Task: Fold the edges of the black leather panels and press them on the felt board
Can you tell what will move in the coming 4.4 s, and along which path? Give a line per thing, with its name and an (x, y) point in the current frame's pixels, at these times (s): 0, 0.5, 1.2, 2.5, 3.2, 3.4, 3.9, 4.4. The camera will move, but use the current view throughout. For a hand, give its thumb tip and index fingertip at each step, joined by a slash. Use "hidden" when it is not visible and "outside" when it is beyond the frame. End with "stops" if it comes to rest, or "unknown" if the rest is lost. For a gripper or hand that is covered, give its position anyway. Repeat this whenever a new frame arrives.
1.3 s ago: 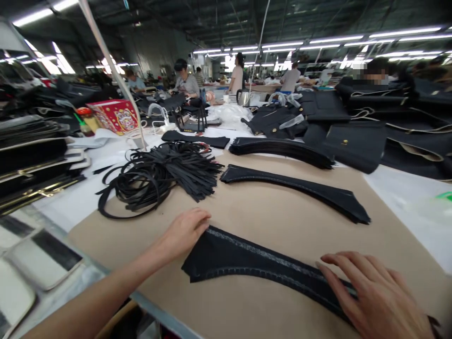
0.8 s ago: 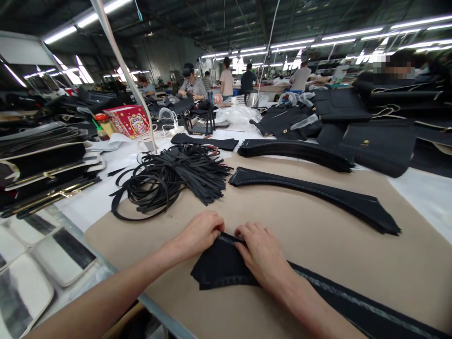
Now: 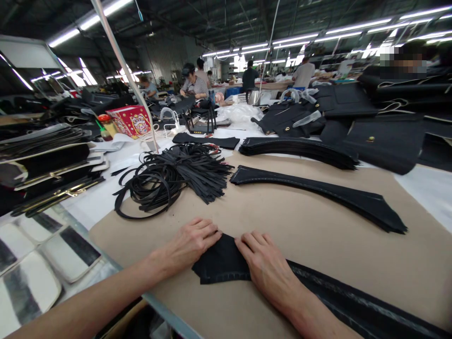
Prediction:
black curved leather panel: (297, 279) (305, 280) (293, 279) (302, 284) (317, 291) (318, 292) (326, 295) (339, 301)
left hand: (213, 239)/(220, 237) (223, 246)/(239, 243) (234, 251)/(251, 247) (256, 266)/(277, 260) (281, 278)/(301, 271) (281, 278)/(304, 272) (309, 294)/(329, 289) (310, 290)/(338, 287)
right hand: (246, 252)/(237, 247) (250, 252)/(243, 248) (277, 265)/(264, 261) (313, 282)/(298, 277) (333, 290)/(323, 287) (348, 301)/(332, 294) (354, 307)/(336, 295) (396, 324)/(374, 312)

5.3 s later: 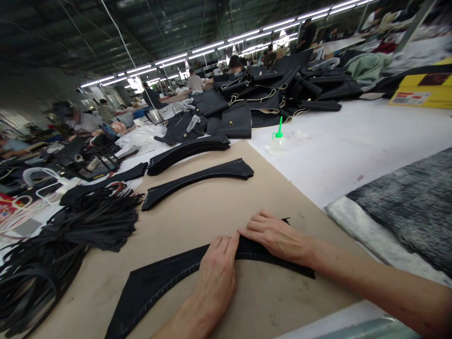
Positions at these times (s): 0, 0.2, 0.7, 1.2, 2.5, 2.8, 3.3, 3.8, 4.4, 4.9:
black curved leather panel: (226, 249) (225, 249) (224, 248) (223, 249) (215, 251) (219, 252) (224, 251) stops
left hand: (226, 255)/(239, 235) (227, 253)/(241, 235) (231, 250)/(246, 236) (238, 247)/(254, 232) (213, 261)/(226, 242) (262, 247)/(275, 234) (276, 249)/(286, 235) (278, 252)/(289, 236) (276, 253)/(288, 235) (274, 253)/(285, 233)
right hand: (249, 239)/(242, 237) (259, 232)/(252, 234) (271, 232)/(261, 234) (284, 231)/(266, 229) (294, 223)/(282, 210) (295, 226)/(281, 215) (295, 227)/(290, 221) (292, 218)/(282, 216) stops

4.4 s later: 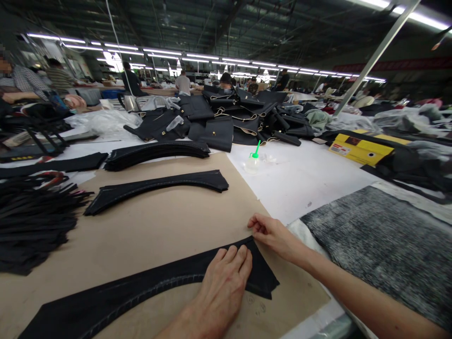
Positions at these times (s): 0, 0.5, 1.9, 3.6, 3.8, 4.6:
black curved leather panel: (185, 270) (185, 272) (176, 271) (205, 181) stops
left hand: (240, 272)/(253, 253) (238, 272)/(250, 251) (26, 331)/(32, 304) unknown

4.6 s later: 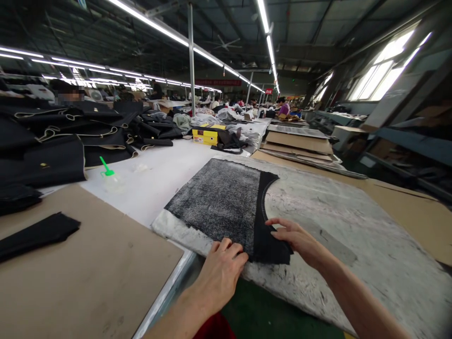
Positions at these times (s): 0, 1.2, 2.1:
left hand: (242, 263)/(249, 263) (243, 266)/(251, 253) (244, 271)/(253, 254)
right hand: (270, 232)/(266, 225) (285, 252)/(266, 246) (278, 229)/(284, 237)

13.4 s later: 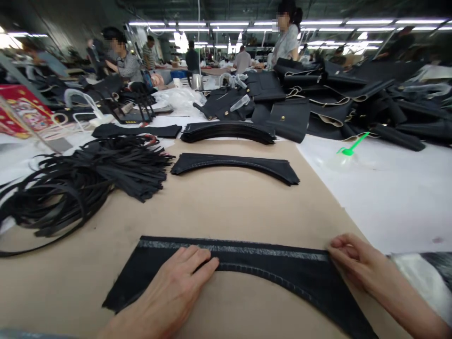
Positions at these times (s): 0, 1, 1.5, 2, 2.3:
black curved leather panel: (244, 259) (221, 257) stops
left hand: (197, 271)/(219, 263) (207, 281)/(220, 259) (202, 282)/(220, 259) (198, 275)/(213, 257) (175, 260)/(196, 244)

